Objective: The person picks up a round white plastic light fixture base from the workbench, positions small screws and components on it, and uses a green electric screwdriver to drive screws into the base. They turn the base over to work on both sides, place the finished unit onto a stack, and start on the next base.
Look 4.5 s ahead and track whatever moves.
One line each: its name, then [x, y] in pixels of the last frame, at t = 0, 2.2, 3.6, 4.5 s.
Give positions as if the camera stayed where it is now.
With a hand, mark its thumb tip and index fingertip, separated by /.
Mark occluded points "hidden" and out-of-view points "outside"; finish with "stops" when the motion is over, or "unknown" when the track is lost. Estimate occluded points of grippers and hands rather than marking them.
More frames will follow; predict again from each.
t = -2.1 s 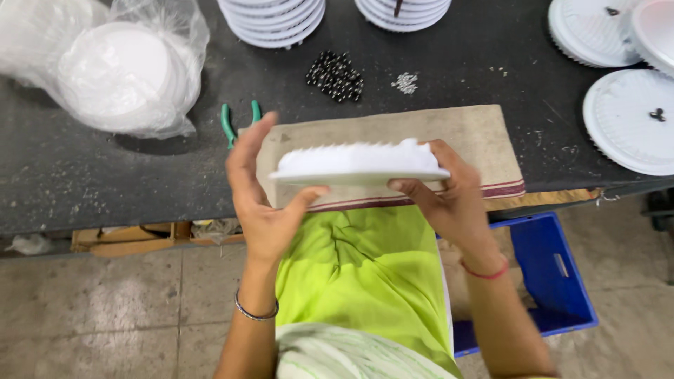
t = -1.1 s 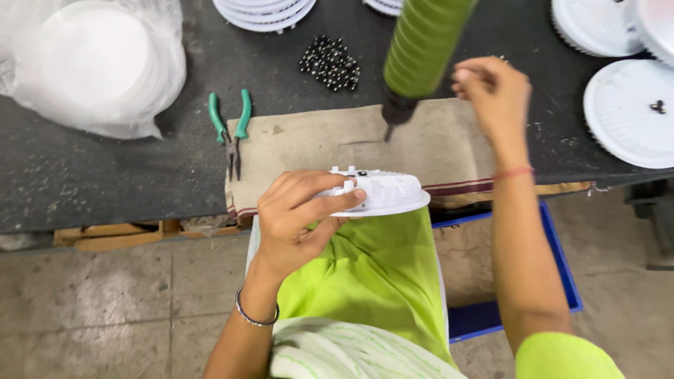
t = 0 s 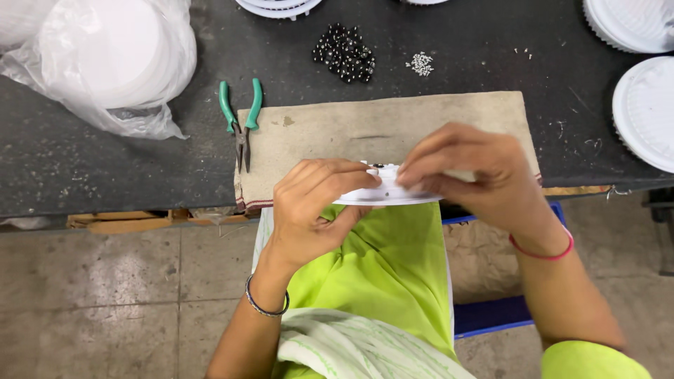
round white plastic base with black fitting: [383, 186] [384, 172] [392, 172] [390, 159]
green electric screwdriver: hidden outside [550, 139] [623, 77]
left hand: [361, 205]/[369, 180] [375, 188]/[373, 160] [373, 193]/[387, 168] [379, 173]/[375, 138]
right hand: [425, 179]/[414, 170] outside [599, 78]/[566, 106] [569, 36]/[564, 74]

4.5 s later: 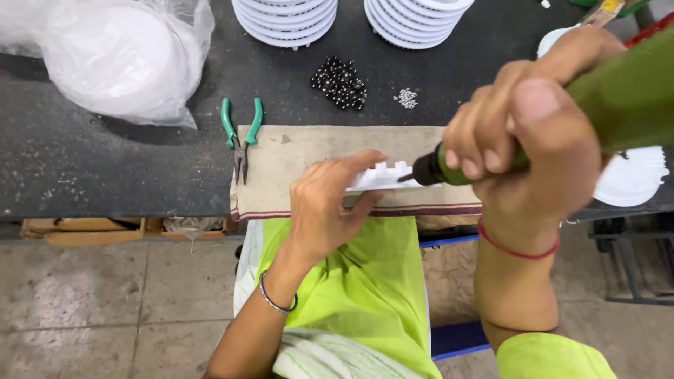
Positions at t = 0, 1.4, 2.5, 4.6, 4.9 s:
round white plastic base with black fitting: [388, 177] [385, 220] [671, 87] hidden hidden
green electric screwdriver: [574, 121] [487, 2] stops
left hand: [377, 189]/[377, 157] [333, 223]/[354, 211] [369, 190]/[372, 163] outside outside
right hand: [539, 90]/[534, 116] [447, 176]/[417, 182] outside [437, 131]/[439, 126] [435, 132]/[436, 128]

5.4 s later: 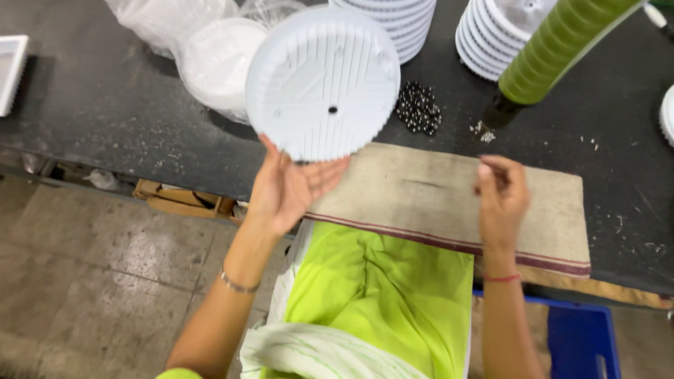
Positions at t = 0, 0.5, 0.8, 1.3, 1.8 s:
round white plastic base: [323, 86] [395, 201] [418, 187] stops
left hand: [262, 135]/[312, 131] [337, 214]/[350, 230] [360, 198]/[354, 202] [328, 370]/[359, 353] [327, 322]/[340, 321]
right hand: [481, 166]/[484, 158] [459, 221]/[449, 212] [485, 229]/[492, 219] [482, 215]/[482, 213] [482, 171]/[483, 169]

